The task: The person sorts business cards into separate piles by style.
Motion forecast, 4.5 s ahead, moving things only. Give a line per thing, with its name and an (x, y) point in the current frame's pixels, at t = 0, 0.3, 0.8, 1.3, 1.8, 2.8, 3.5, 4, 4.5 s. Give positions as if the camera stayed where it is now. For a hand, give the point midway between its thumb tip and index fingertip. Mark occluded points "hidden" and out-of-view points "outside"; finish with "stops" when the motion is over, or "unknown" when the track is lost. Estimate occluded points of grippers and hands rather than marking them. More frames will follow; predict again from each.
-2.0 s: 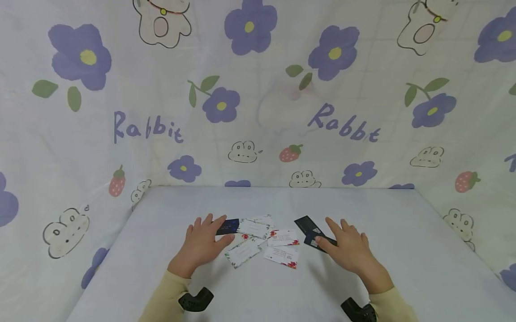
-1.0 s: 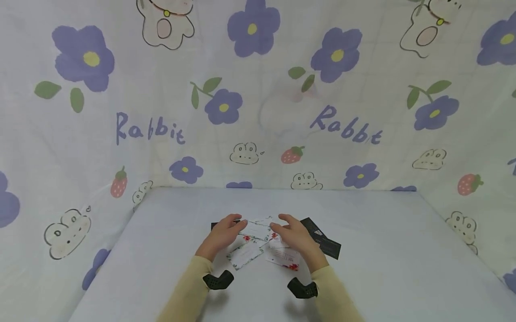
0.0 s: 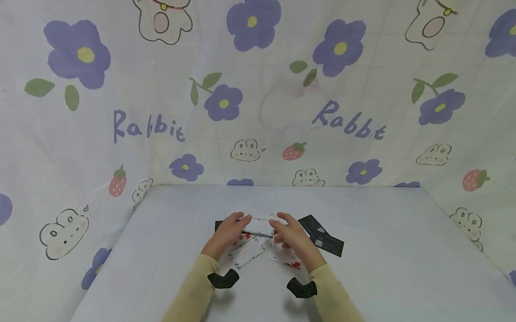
white card with green leafy border: (259, 227) (260, 224) (263, 254) (259, 272) (259, 275) (259, 278) stops
left hand: (252, 210) (250, 208) (247, 233) (244, 249) (245, 251) (247, 254) (246, 254) (246, 254) (231, 232)
right hand: (277, 212) (279, 211) (281, 233) (273, 250) (274, 250) (276, 252) (275, 251) (274, 252) (293, 232)

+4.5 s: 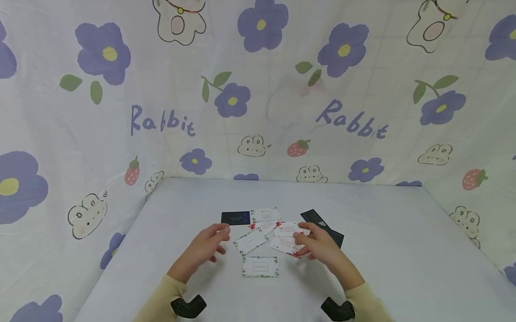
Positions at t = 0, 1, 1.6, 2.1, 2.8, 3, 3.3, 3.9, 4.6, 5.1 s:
white card with green leafy border: (251, 241) (251, 241) (251, 241) (251, 241) (251, 238) (251, 238) (252, 237) (263, 251) (260, 263) (259, 265)
left hand: (237, 222) (227, 207) (239, 218) (244, 222) (238, 218) (236, 216) (238, 215) (249, 225) (251, 235) (252, 238)
right hand: (295, 224) (326, 210) (303, 209) (268, 214) (267, 214) (268, 215) (273, 217) (285, 230) (281, 242) (279, 242)

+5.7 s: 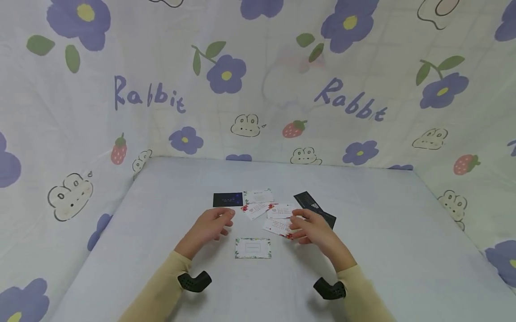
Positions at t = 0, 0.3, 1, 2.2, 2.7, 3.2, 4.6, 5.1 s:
left hand: (240, 208) (233, 203) (230, 201) (249, 185) (251, 185) (248, 183) (250, 185) (253, 190)
right hand: (292, 211) (306, 205) (308, 204) (278, 185) (277, 185) (278, 184) (276, 187) (272, 189)

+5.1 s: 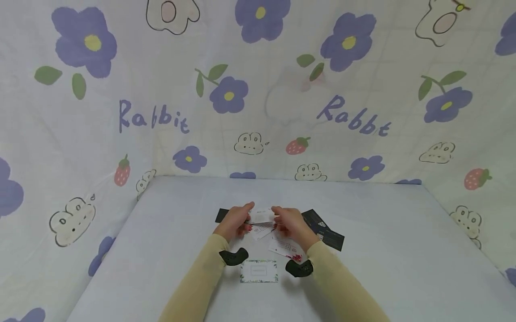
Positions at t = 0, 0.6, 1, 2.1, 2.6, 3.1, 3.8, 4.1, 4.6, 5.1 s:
white card with green leaves and text: (262, 216) (262, 216) (261, 221) (258, 264) stops
left hand: (257, 206) (252, 203) (252, 207) (250, 249) (250, 248) (251, 246) (252, 246) (252, 244) (251, 243) (248, 240)
right hand: (276, 205) (277, 211) (277, 215) (273, 249) (276, 247) (276, 242) (277, 242) (278, 242) (277, 242) (281, 242)

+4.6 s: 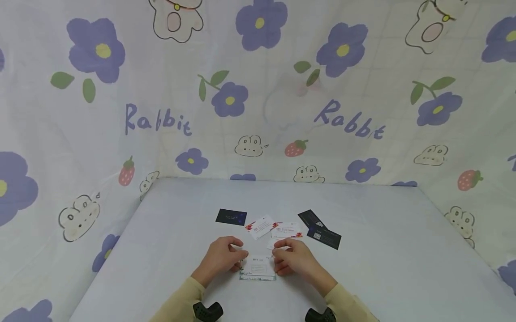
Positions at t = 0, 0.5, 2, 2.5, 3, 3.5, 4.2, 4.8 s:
white card with red flower corners: (260, 226) (260, 226) (260, 226) (260, 226) (263, 225) (261, 226) (264, 231) (277, 237)
left hand: (251, 242) (247, 239) (233, 224) (244, 218) (251, 217) (250, 216) (251, 215) (266, 225)
right hand: (276, 241) (280, 241) (312, 222) (305, 213) (280, 205) (274, 205) (278, 219) (292, 227)

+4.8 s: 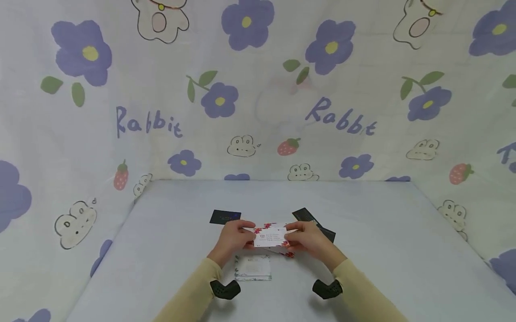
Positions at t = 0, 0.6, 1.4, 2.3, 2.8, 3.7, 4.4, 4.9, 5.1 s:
white card with red flower corners: (270, 236) (294, 267) stops
left hand: (260, 225) (282, 250) (283, 251) (249, 221) (245, 221) (251, 219) (265, 214) stops
right hand: (286, 226) (306, 251) (307, 249) (319, 225) (320, 224) (313, 226) (300, 214) stops

